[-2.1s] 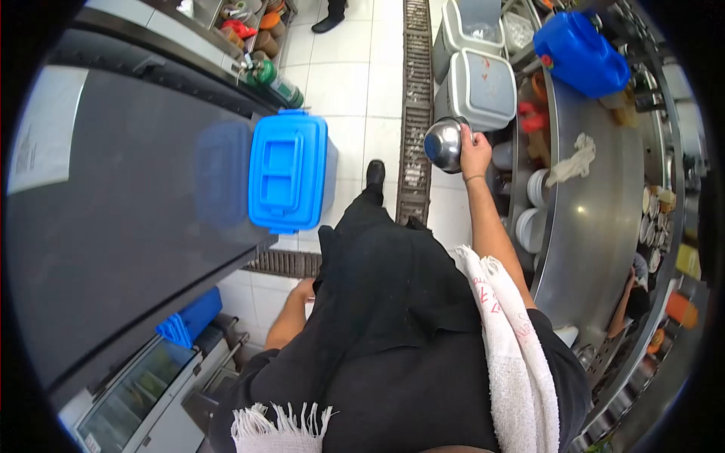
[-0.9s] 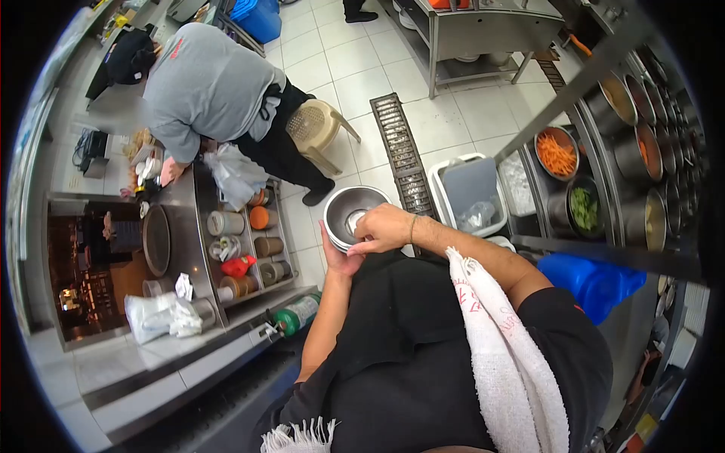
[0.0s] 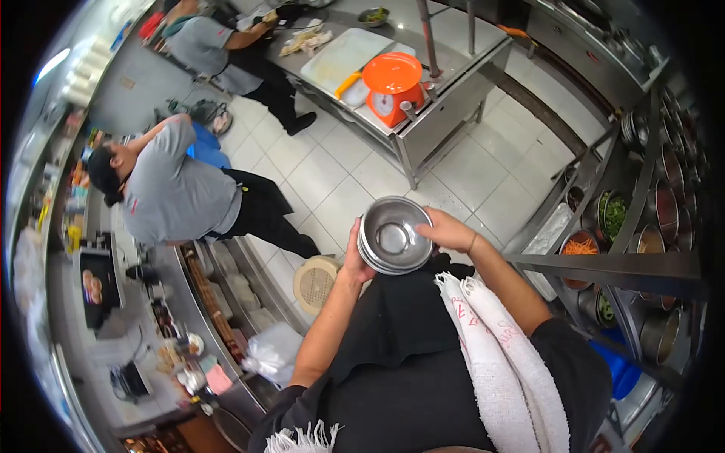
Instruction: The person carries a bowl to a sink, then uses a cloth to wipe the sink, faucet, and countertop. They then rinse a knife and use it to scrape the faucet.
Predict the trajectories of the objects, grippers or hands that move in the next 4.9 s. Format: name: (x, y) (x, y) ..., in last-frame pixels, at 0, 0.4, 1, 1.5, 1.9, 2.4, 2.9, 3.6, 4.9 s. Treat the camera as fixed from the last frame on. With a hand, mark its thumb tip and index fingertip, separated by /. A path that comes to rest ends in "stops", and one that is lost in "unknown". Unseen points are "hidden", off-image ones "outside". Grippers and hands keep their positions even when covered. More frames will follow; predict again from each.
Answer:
stack of steel bowls: (395, 234) (412, 151) (555, 128) (642, 143) (641, 127) stops
left hand: (354, 216)/(386, 213) (384, 126)/(415, 136) (448, 96)/(460, 113) (472, 77)/(481, 92) (495, 77)/(501, 92) (514, 87)/(516, 104) (478, 126)/(484, 144) (341, 19)/(351, 22) (328, 31)/(322, 32)
right hand: (415, 226)/(409, 220) (433, 157)/(431, 151) (551, 149)/(548, 151) (635, 148)/(634, 149) (635, 137)/(629, 140) (583, 147)/(581, 149) (507, 196)/(504, 200) (446, 284)/(440, 290) (412, 202)/(413, 211)

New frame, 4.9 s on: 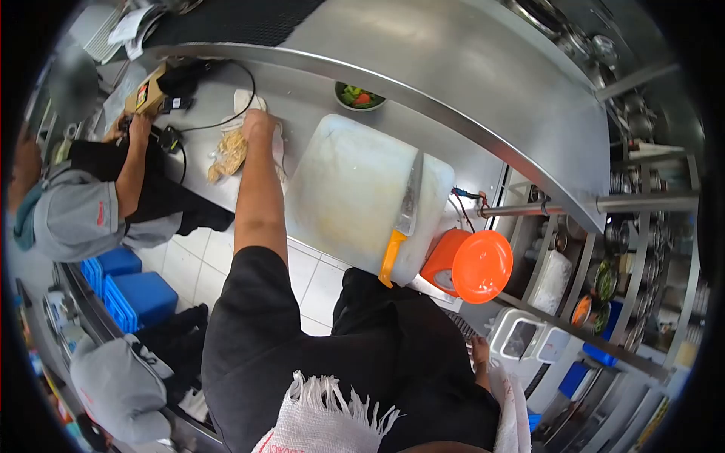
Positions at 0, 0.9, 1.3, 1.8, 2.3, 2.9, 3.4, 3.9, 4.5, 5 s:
stained white cloth: (267, 134) (531, 373) (553, 423) (558, 412) (578, 412) (602, 392) (598, 416) (601, 426) (587, 446) outside
left hand: (272, 119)/(260, 119) (558, 370)/(564, 339) (557, 415)/(557, 412) (565, 406)/(559, 404) (579, 408)/(574, 410) (607, 385)/(603, 386) (604, 405)/(603, 406) (603, 423)/(601, 422) (591, 437)/(589, 437) (584, 445)/(582, 444)
right hand: (472, 335)/(470, 337) (470, 386)/(465, 385) (542, 411)/(537, 390) (565, 413)/(564, 412) (585, 413)/(581, 413) (605, 395)/(603, 393) (597, 424)/(596, 422) (603, 428)/(602, 426) (588, 451)/(587, 450) outside

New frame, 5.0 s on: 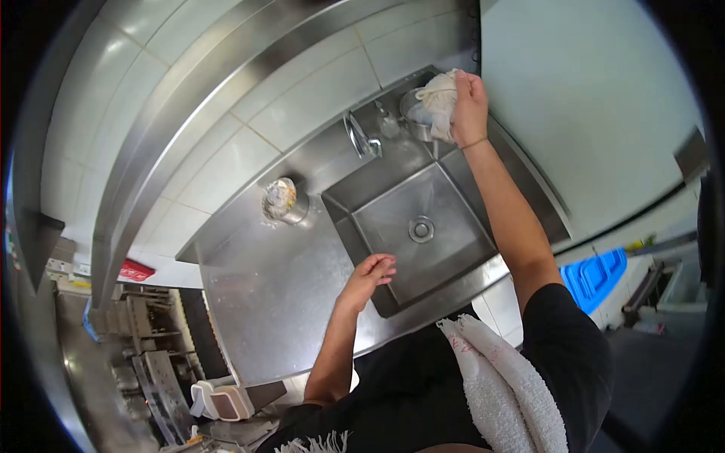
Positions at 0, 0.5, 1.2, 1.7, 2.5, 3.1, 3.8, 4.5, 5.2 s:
stained white cloth: (438, 102) (422, 110) (414, 176) (387, 210) (410, 232) (408, 228) (409, 235) (398, 229) (395, 226)
small steel pot with blue sponge: (423, 114) (423, 114) (411, 167) (386, 204) (409, 225) (411, 226) (406, 226) (394, 221) (397, 226)
left hand: (387, 260)/(393, 258) (417, 133)/(412, 138) (402, 188)/(394, 189) (379, 223)/(370, 223) (397, 216)/(390, 212) (396, 222)/(393, 218) (396, 227)/(399, 230) (380, 230)/(375, 227) (385, 242)/(378, 236)
right hand: (461, 73)/(452, 78) (420, 117)/(420, 115) (408, 178)/(403, 173) (383, 181)/(377, 162) (378, 206)/(379, 210) (387, 200)/(389, 201) (388, 217)/(387, 217) (388, 211)/(391, 212) (397, 226)/(398, 222)

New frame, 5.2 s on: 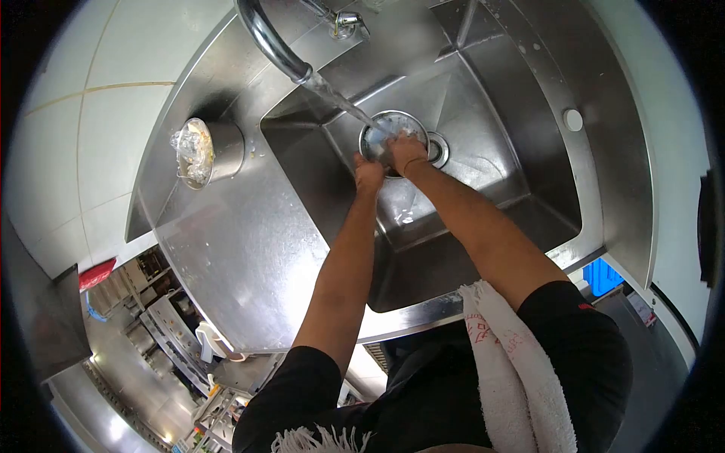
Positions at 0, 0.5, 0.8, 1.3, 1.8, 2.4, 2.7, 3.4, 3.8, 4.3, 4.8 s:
stained white cloth: (391, 149) (410, 151) (415, 150) (418, 150) (441, 162) (358, 143) (347, 131) (356, 117) (360, 129) (370, 116) (391, 101)
small steel pot with blue sponge: (393, 143) (410, 148) (418, 147) (417, 145) (439, 158) (485, 185) stops
left hand: (375, 164)/(365, 153) (386, 148)/(377, 146) (394, 144)/(389, 143) (391, 150)/(387, 149) (423, 164)/(420, 164) (354, 142)/(373, 125) (356, 130)/(369, 124) (360, 124)/(369, 120) (339, 115)/(353, 109) (317, 116)/(326, 131) (375, 90)/(382, 95)
right hand: (394, 150)/(394, 142) (411, 150)/(408, 145) (420, 150)/(419, 150) (422, 149)/(423, 151) (446, 154)/(445, 145) (363, 137)/(371, 124) (358, 117)/(363, 118) (357, 110)/(367, 116) (350, 96)/(359, 95) (396, 83)/(404, 89) (374, 85)/(381, 82)

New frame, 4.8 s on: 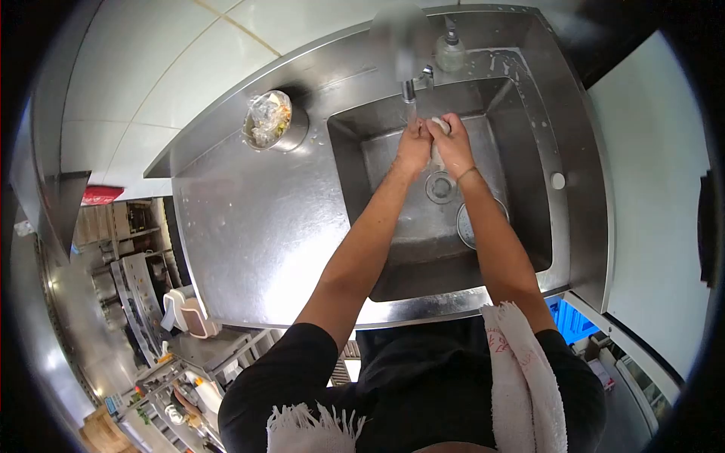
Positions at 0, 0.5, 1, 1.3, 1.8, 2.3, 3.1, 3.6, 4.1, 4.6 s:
stained white cloth: (437, 136) (380, 129) (426, 158) (401, 155) (417, 157) (418, 138) (405, 146) (419, 143) (419, 144) (389, 133)
left hand: (429, 125)/(432, 130) (376, 89)/(385, 96) (425, 125)/(419, 133) (378, 113)/(377, 115) (411, 138)/(412, 123) (412, 146)/(403, 140) (402, 118)/(404, 124) (398, 131)/(395, 126) (400, 122)/(404, 128) (366, 90)/(376, 95)
right hand: (431, 122)/(433, 121) (459, 162)/(463, 160) (429, 126)/(426, 114) (426, 133)/(437, 128) (397, 120)/(402, 116) (424, 117)/(418, 103) (431, 86)/(431, 81) (439, 93)/(433, 85) (460, 92)/(459, 88) (401, 117)/(387, 126)

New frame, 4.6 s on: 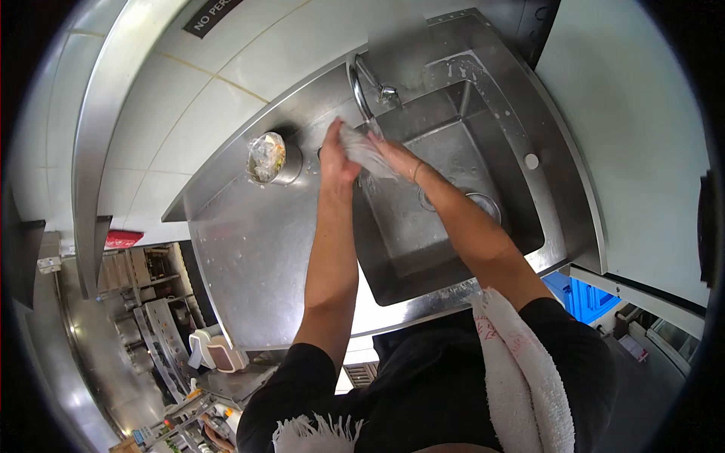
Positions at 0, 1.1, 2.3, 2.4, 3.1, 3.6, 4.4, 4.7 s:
stained white cloth: (365, 152) (376, 156) (392, 166) (391, 157) (387, 166) (378, 167) (378, 143) (368, 153)
left hand: (338, 120)/(347, 123) (349, 148)/(355, 148) (382, 136)/(382, 136) (374, 136)/(374, 137) (378, 151)/(386, 157) (391, 168)/(376, 154) (370, 131)/(374, 124) (349, 139)/(357, 131)
right hand: (372, 136)/(364, 147) (394, 130)/(391, 133) (403, 152)/(385, 153) (404, 145)/(386, 143) (385, 137)/(391, 149) (363, 155)/(367, 151) (380, 169)/(384, 129) (380, 169)/(380, 158)

